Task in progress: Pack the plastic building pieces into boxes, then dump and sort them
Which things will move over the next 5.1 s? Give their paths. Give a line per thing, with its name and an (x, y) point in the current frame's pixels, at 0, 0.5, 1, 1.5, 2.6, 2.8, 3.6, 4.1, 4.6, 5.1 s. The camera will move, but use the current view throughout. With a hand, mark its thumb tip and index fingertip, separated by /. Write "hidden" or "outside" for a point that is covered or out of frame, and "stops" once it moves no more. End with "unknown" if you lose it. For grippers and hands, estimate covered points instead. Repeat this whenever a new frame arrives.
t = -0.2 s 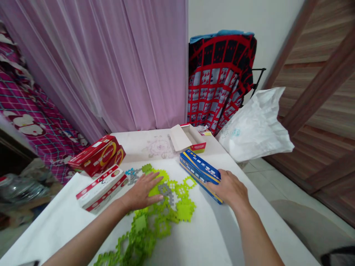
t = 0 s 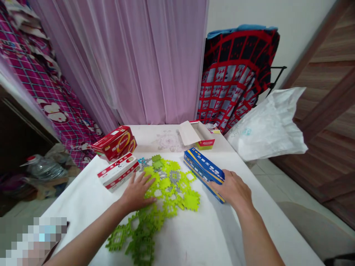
blue cardboard box: (206, 174) (215, 184) (214, 184) (215, 186) (214, 184) (214, 183) (214, 184) (211, 183) (210, 188) (207, 190)
bunch of green plastic building pieces: (155, 203) (154, 201) (154, 209) (153, 218) (185, 243) stops
left hand: (157, 201)/(157, 180) (154, 241)/(150, 205) (175, 219)/(177, 195) (191, 193)/(200, 178) (193, 162)/(192, 154) (195, 164)/(193, 157) (189, 161)/(187, 160) (187, 154)/(186, 154) (184, 169)/(185, 165) (183, 165)/(183, 166)
right hand: (210, 179)/(220, 175) (220, 192)/(231, 185) (230, 196)/(226, 184) (230, 199)/(228, 191) (238, 205)/(238, 199) (243, 202)/(240, 197) (250, 223)/(246, 211) (246, 215)/(246, 207) (237, 206)/(245, 198) (234, 201)/(242, 194)

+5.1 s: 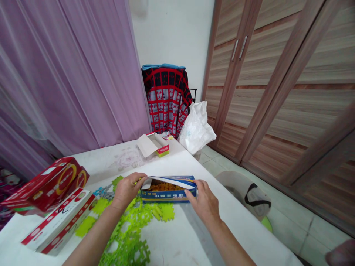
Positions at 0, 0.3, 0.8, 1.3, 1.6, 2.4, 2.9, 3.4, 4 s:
blue cardboard box: (169, 190) (166, 191) (170, 195) (171, 194) (171, 202) (173, 203) (171, 203) (153, 182) (128, 179)
bunch of yellow plastic building pieces: (165, 188) (164, 187) (171, 191) (171, 193) (172, 202) (173, 204) (171, 200) (155, 183) (131, 209)
left hand: (145, 178)/(145, 178) (146, 180)/(146, 181) (146, 190)/(146, 190) (145, 173)/(144, 180) (148, 170)/(146, 174) (147, 205)/(148, 189) (142, 200)/(148, 197) (124, 187)/(127, 179) (96, 197)/(96, 183)
right hand: (189, 188)/(192, 181) (184, 185)/(187, 182) (189, 181)/(190, 184) (185, 168)/(187, 173) (184, 167)/(186, 172) (195, 195)/(191, 189) (198, 190)/(194, 191) (180, 171)/(175, 168) (157, 180)/(150, 172)

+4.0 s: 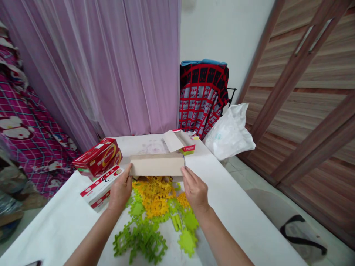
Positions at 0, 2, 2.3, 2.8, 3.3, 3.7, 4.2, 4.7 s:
blue cardboard box: (158, 166) (181, 137) stops
white box with red stripes: (101, 187) (101, 187) (101, 187) (101, 187) (101, 187) (101, 187) (107, 186) (133, 190)
bunch of yellow plastic building pieces: (157, 194) (155, 199) (155, 199) (158, 195) (153, 192) (152, 194) (155, 197) (175, 215)
left hand: (130, 174)/(130, 163) (128, 219)/(129, 202) (136, 233)/(133, 207) (155, 223)/(154, 206) (152, 222)/(153, 211) (126, 214)/(128, 210) (102, 198)/(86, 186) (119, 203)/(107, 182)
right hand: (185, 174)/(179, 165) (195, 156)/(193, 160) (196, 221)/(192, 199) (171, 198)/(167, 187) (156, 186)/(154, 179) (143, 197)/(143, 192) (159, 193)/(155, 191) (149, 184)/(143, 168)

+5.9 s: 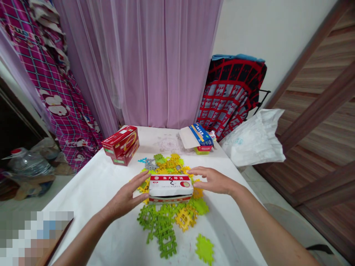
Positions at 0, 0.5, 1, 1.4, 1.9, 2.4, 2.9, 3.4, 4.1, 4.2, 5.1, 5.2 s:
white box with red stripes: (171, 188) (169, 187) (167, 184) (167, 184) (167, 185) (167, 186) (167, 187) (169, 188) (170, 191) (170, 191) (171, 161) (174, 163)
left hand: (148, 193)/(150, 174) (148, 174)/(150, 170) (152, 166)/(150, 163) (154, 180)/(153, 171) (155, 182)/(151, 173) (157, 189)/(153, 181) (144, 191)/(148, 174) (149, 186)/(150, 181) (150, 185)/(154, 178) (151, 186)/(154, 178) (152, 178)/(154, 164) (152, 182)/(156, 167)
right hand: (192, 184)/(185, 174) (191, 177)/(185, 176) (186, 166)/(184, 166) (184, 180)/(182, 173) (185, 182)/(183, 174) (181, 184)/(184, 179) (182, 181)/(185, 180) (186, 181)/(183, 179) (188, 183)/(185, 183) (190, 183)/(184, 184) (192, 175)/(186, 163) (193, 175)/(188, 165)

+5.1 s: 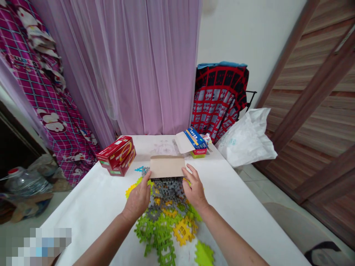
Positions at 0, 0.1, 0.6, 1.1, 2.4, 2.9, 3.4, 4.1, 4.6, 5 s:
white box with red stripes: (168, 168) (170, 170) (170, 172) (170, 163) (162, 145) stops
long red box with gold rings: (116, 151) (116, 151) (116, 151) (116, 151) (111, 158) (104, 236) (99, 239) (102, 238) (105, 240) (102, 240)
left hand: (148, 187)/(149, 172) (148, 191)/(151, 176) (145, 192)/(150, 178) (152, 165)/(151, 152) (104, 163)/(84, 152) outside/(72, 237) (77, 265)/(82, 242) (76, 264)/(81, 250) (69, 256)/(76, 239) outside
right hand: (187, 181)/(181, 169) (188, 181)/(183, 171) (186, 180)/(185, 178) (188, 162)/(184, 157) (180, 165)/(178, 169) (130, 207)/(124, 207) unknown

